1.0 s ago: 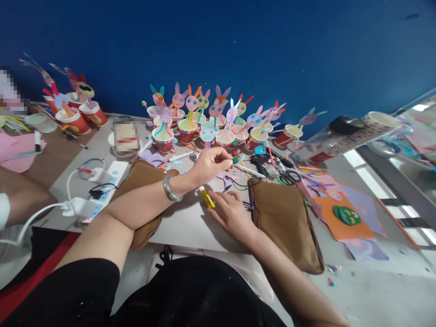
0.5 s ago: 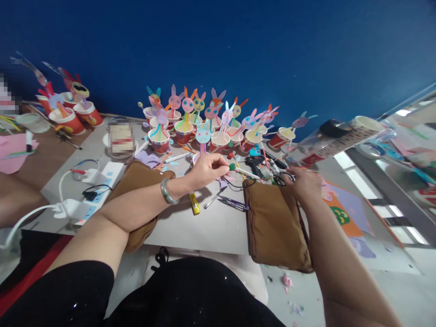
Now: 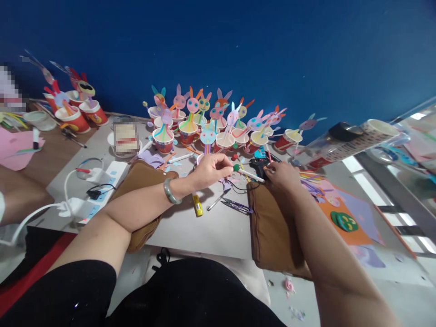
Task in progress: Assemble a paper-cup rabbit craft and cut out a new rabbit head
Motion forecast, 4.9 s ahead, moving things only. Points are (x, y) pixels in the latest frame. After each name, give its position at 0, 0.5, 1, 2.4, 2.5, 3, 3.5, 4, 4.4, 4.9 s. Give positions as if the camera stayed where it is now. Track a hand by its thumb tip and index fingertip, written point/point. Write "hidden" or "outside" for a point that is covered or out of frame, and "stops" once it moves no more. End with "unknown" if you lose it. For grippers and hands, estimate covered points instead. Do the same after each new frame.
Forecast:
small green paper cutout: (236, 168) (237, 168) (236, 168) (235, 166) (236, 169) (245, 186) (231, 222) (235, 163) stops
black hot glue gun: (260, 166) (260, 165) (282, 168) (273, 163) (274, 165) (266, 172) (271, 168) (266, 180) (257, 182) (257, 184)
left hand: (232, 169)/(232, 169) (232, 171)/(232, 171) (233, 170)/(230, 170) (233, 167)/(230, 168) (234, 171)/(231, 171) (242, 187)/(241, 188) (226, 218)/(228, 219) (234, 165)/(230, 166) (232, 169)/(230, 170) (232, 170)/(230, 171)
right hand: (266, 171)/(267, 169) (254, 170)/(264, 176) (281, 166)/(284, 173) (258, 173)/(256, 178) (259, 177)/(255, 180) (263, 188)/(258, 200) (259, 178)/(252, 179) (249, 186)/(245, 192) (243, 188)/(245, 192) (243, 188)/(246, 193)

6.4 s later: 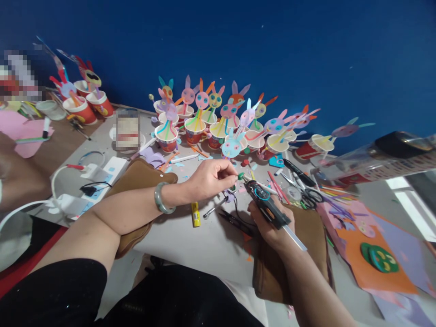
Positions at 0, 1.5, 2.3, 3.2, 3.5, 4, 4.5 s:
small green paper cutout: (240, 175) (231, 177) (230, 175) (224, 172) (228, 158) (229, 156) hidden
black hot glue gun: (266, 203) (223, 196) stops
paper-cup rabbit with light blue head: (228, 154) (228, 154) (228, 154) (228, 154) (228, 154) (228, 154) (218, 174)
left hand: (236, 180)/(234, 181) (229, 180)/(222, 179) (232, 171)/(218, 172) (221, 176)/(218, 174) (225, 159)/(221, 159) (229, 162)/(221, 158) (201, 173)/(203, 170)
right hand: (249, 203)/(255, 210) (243, 183)/(241, 181) (232, 173)/(239, 178) (223, 172)/(227, 175) (231, 159)/(237, 164) (232, 156)/(236, 158) (228, 165)/(232, 166)

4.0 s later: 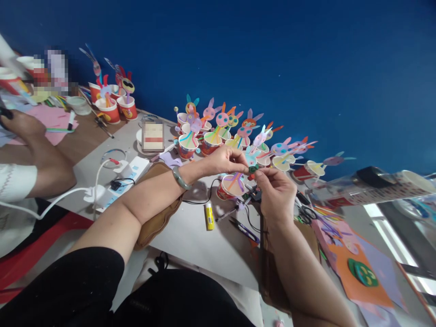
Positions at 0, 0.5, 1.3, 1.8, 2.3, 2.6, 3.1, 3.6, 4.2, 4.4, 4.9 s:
left hand: (255, 174)/(245, 170) (218, 182)/(219, 179) (218, 180)/(218, 183) (216, 182)/(216, 182) (219, 184)/(218, 184) (218, 185)/(217, 186) (218, 184)/(219, 185) (217, 181)/(220, 185) (221, 184)/(221, 185) (222, 182)/(222, 184) (221, 180)/(222, 181)
right hand: (255, 169)/(255, 172) (249, 177)/(251, 178) (224, 191)/(227, 193) (229, 191)/(232, 194) (231, 191)/(234, 193) (229, 190)/(229, 192) (227, 186)/(225, 188) (226, 183)/(226, 186) (226, 183)/(226, 185) (227, 183)/(226, 184) (254, 188)/(254, 183)

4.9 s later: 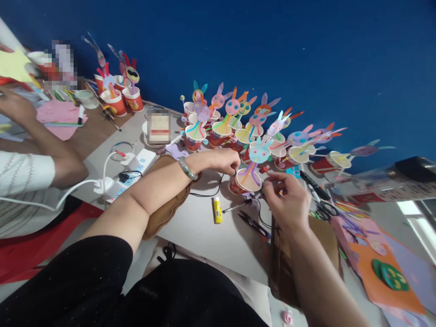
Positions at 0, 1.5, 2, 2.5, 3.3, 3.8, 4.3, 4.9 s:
right hand: (267, 181)/(267, 176) (263, 192)/(261, 194) (262, 192)/(261, 194) (261, 192)/(261, 195) (260, 192)/(261, 196) stops

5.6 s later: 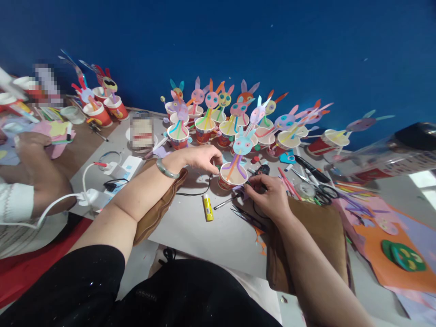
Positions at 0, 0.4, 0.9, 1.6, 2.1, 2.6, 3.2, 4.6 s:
paper-cup rabbit with light blue head: (233, 174) (232, 175) (232, 174) (231, 173) (231, 172) (232, 171) (239, 185) (239, 185)
left hand: (215, 173)/(218, 168) (215, 171)/(215, 171) (214, 170)/(214, 168) (213, 174)/(218, 167) (217, 181)/(221, 164) (219, 180)/(222, 162) (261, 209)/(228, 205) (281, 270)/(255, 249)
right hand: (244, 184)/(248, 186) (248, 182)/(248, 184) (246, 182)/(246, 184) (243, 183)/(245, 184) (243, 183)/(246, 184) (243, 184)/(248, 190) (260, 206)/(260, 207) (268, 192)/(271, 186)

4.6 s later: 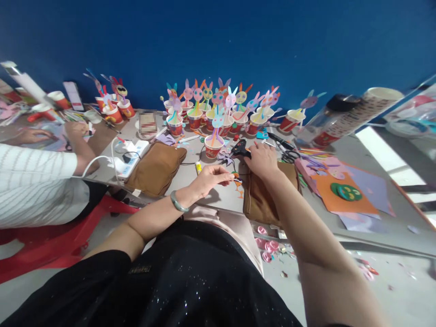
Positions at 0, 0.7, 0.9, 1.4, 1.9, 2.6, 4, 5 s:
black hot glue gun: (241, 150) (275, 155) (273, 174) (257, 179) (255, 179) (253, 177) (249, 153) (247, 150)
small orange and green paper cutout: (235, 176) (236, 163) (237, 158) (234, 156) (231, 155) (231, 155) (227, 162) (233, 173)
left hand: (239, 175)/(228, 177) (239, 162)/(230, 165) (240, 158)/(232, 162) (236, 155)/(229, 161) (234, 155)/(228, 160) (233, 155)/(227, 160) (229, 161)/(222, 167) (232, 167)/(230, 172)
right hand: (246, 156)/(248, 152) (264, 160)/(268, 156) (258, 177)/(257, 179) (245, 182)/(243, 182) (242, 181)/(243, 184) (242, 181)/(243, 182) (247, 160)/(248, 153) (236, 170)/(237, 172)

